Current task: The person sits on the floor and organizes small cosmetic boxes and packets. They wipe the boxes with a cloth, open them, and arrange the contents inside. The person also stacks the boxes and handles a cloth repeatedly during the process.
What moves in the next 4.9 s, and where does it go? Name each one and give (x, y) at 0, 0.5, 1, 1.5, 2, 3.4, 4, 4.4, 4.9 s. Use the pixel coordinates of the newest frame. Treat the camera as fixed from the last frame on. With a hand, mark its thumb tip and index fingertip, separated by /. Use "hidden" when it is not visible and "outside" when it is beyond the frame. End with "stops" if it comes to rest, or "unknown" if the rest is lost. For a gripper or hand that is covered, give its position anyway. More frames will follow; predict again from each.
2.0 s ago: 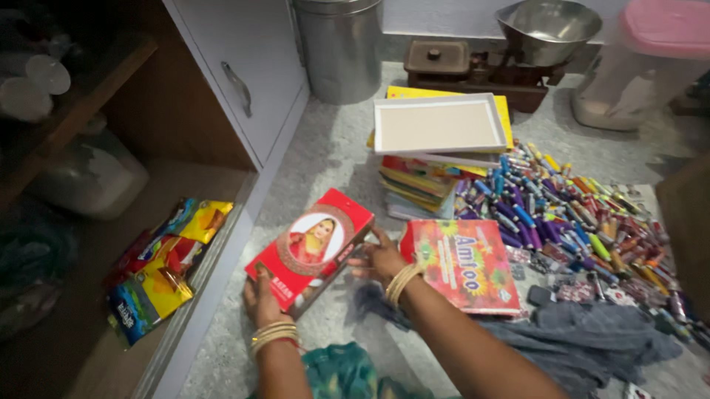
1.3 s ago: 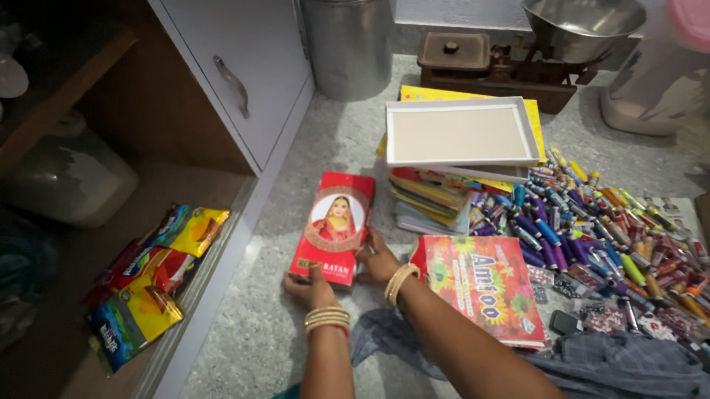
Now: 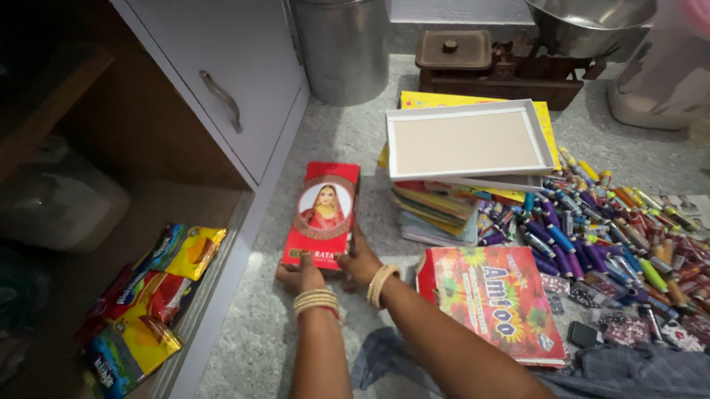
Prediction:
red floral Amtoo box: (491, 303) (491, 303) (491, 303) (510, 327) (545, 351) stops
grey striped cloth: (616, 374) (616, 374) (616, 374) outside outside (618, 297) outside outside outside
shallow white cardboard tray: (468, 140) (468, 140) (468, 140) (468, 140) (468, 140) (448, 147) (558, 260) (584, 298) (539, 269)
left hand: (306, 252)/(288, 258) (309, 256)/(290, 263) (344, 283)/(334, 288) (457, 390)/(437, 358) (581, 391)/(584, 363) (380, 156)/(383, 164) (556, 274)/(551, 257) (593, 313)/(593, 299) (502, 234)/(514, 219)
right hand: (330, 254)/(343, 208) (339, 264)/(352, 230) (373, 272)/(373, 254) (505, 369)/(509, 359) (563, 377)/(550, 347) (593, 190)/(584, 170) (586, 315)/(605, 275) (639, 325)/(652, 286) (578, 387)/(591, 339)

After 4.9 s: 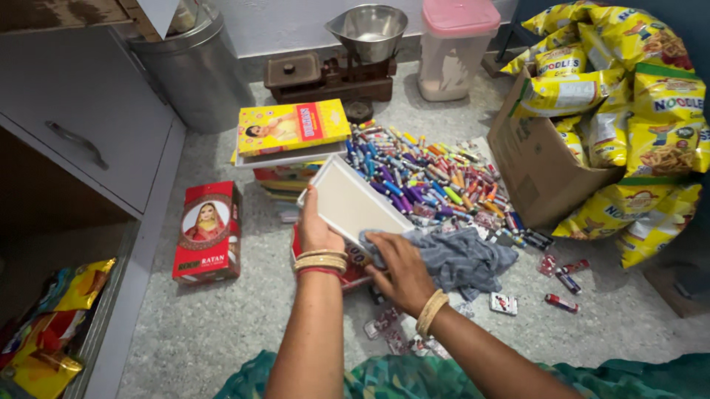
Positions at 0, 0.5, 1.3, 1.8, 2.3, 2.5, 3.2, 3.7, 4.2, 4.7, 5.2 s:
grey striped cloth: (453, 257) (451, 258) (453, 257) (445, 258) (453, 257) (452, 256) (439, 261) (432, 272) (454, 254) (464, 253) (438, 269)
shallow white cardboard tray: (355, 206) (368, 192) (385, 182) (378, 190) (395, 224) (404, 225) (369, 229) (368, 219) (342, 226) (399, 241) (370, 234)
left hand: (310, 187)/(323, 176) (354, 201)/(360, 194) (362, 209)/(361, 195) (351, 215)/(349, 202) (359, 224)/(360, 210) (375, 235)/(378, 217) (335, 212)/(339, 196) (313, 203)/(307, 190) (322, 189)/(333, 182) (401, 223)/(400, 199) (392, 249)/(414, 230)
right hand: (380, 270)/(373, 235) (377, 275)/(369, 248) (381, 253)/(373, 233) (374, 259)/(362, 239) (399, 223)/(400, 210) (392, 214)/(396, 200) (416, 220)/(411, 207) (416, 193)/(408, 194) (364, 272)/(349, 226) (403, 223)/(404, 196) (466, 204)/(436, 208)

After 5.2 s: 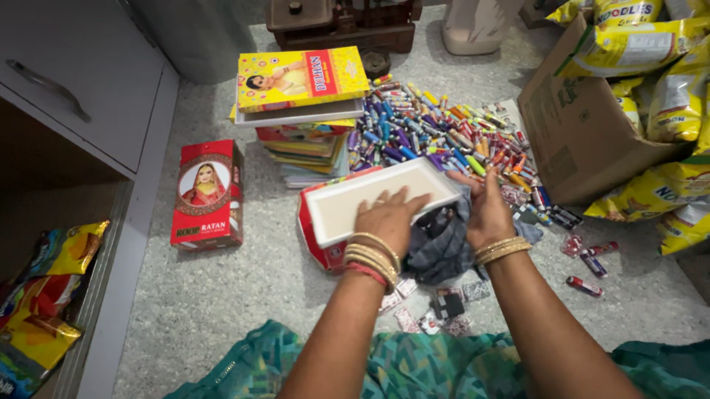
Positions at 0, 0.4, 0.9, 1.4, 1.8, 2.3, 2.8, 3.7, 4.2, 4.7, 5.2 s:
grey striped cloth: (449, 238) (474, 239) stops
shallow white cardboard tray: (379, 199) (354, 221) (356, 218) stops
small blue tube: hidden hidden hidden hidden hidden (410, 148) (410, 148) (410, 148) (420, 161) (431, 189) (433, 181)
left hand: (404, 217)/(429, 196) (377, 246)/(390, 239) (388, 231)/(392, 213) (358, 200)/(357, 188) (283, 195)/(260, 178) (247, 214)/(202, 187) (288, 184)/(256, 162) (379, 169)/(373, 155) (409, 181)/(406, 152) (418, 204)/(415, 205) (425, 198)/(423, 195)
right hand: (490, 169)/(454, 172) (409, 216)/(408, 204) (440, 195)/(438, 182) (427, 197)/(426, 186) (428, 188)/(428, 180) (427, 186)/(426, 177) (445, 163)/(446, 155) (409, 160)/(415, 148) (429, 173)/(428, 156) (432, 218)/(435, 208) (434, 212)/(435, 198)

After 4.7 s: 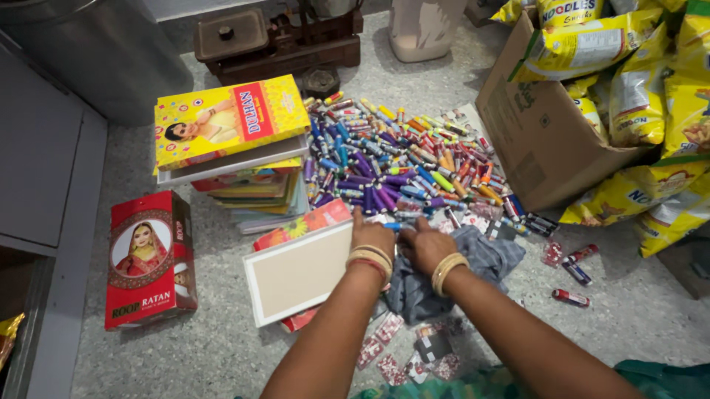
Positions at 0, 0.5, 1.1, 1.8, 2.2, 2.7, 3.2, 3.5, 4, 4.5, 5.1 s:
grey striped cloth: (455, 272) (455, 272) (456, 269) (480, 284) (473, 286) (455, 278) (458, 274) (459, 273) (457, 274) (456, 275) (497, 252)
small multicolored bindi packet: hidden hidden (416, 209) (412, 229) (409, 240) (407, 241) (373, 253) (358, 252) (355, 255) (359, 249) (359, 249)
left hand: (386, 236)/(383, 237) (393, 226)/(392, 222) (416, 206)/(411, 199) (402, 219)/(399, 206) (394, 223)/(397, 215) (392, 234)/(389, 220) (362, 245)/(354, 231) (347, 245)/(344, 237) (345, 249)/(338, 235) (346, 246)/(337, 233) (433, 260)/(429, 241)
right hand: (402, 251)/(404, 238) (403, 243)/(402, 228) (425, 213)/(424, 206) (413, 241)/(411, 224) (423, 236)/(417, 223) (422, 236)/(418, 236) (392, 251)/(389, 249) (382, 257)/(381, 251) (378, 261)/(377, 251) (379, 261)/(378, 252) (543, 181)/(546, 171)

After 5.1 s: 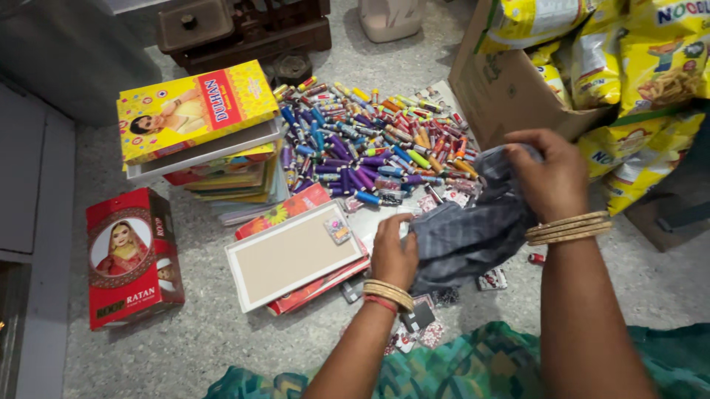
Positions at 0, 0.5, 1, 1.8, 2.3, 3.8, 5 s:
grey striped cloth: (472, 224) (456, 256) (465, 256) (472, 257) stops
small white and red bindi packet: hidden hidden hidden (395, 215) (347, 216) (316, 243) hidden
left hand: (412, 237)/(407, 219) (420, 245)/(423, 233) (404, 235)/(402, 227) (394, 215)/(386, 207) (342, 231)/(345, 220) (311, 249)/(308, 228) (344, 229)/(329, 207)
right hand: (511, 150)/(514, 140) (436, 223)/(444, 207) (449, 242)/(447, 221) (403, 213)/(398, 195) (365, 221)/(359, 215) (341, 238)/(334, 214) (404, 219)/(407, 200)

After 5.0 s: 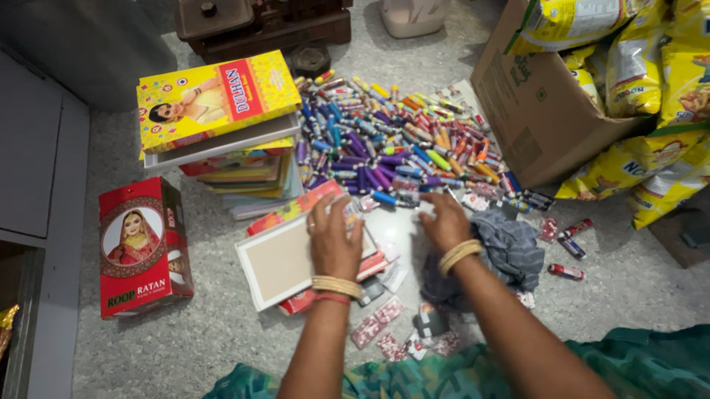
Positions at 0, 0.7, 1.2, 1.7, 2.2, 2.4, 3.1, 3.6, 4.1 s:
small clear bindi packet: hidden hidden hidden hidden (400, 200) (409, 200) (347, 234) (348, 242) (344, 241)
left hand: (361, 224)/(348, 201) (426, 248)/(420, 229) (406, 234)/(400, 217) (414, 239)/(410, 221) (406, 219)/(402, 199) (408, 216)/(401, 189) (335, 232)/(333, 241) (337, 239)/(323, 243) (341, 243)/(327, 245)
right hand: (420, 216)/(424, 198) (441, 221)/(441, 218) (428, 224)/(434, 222) (405, 209)/(416, 188) (403, 208)/(412, 198) (409, 203)/(412, 199) (357, 226)/(356, 217) (361, 236)/(358, 232) (366, 245)/(355, 238)

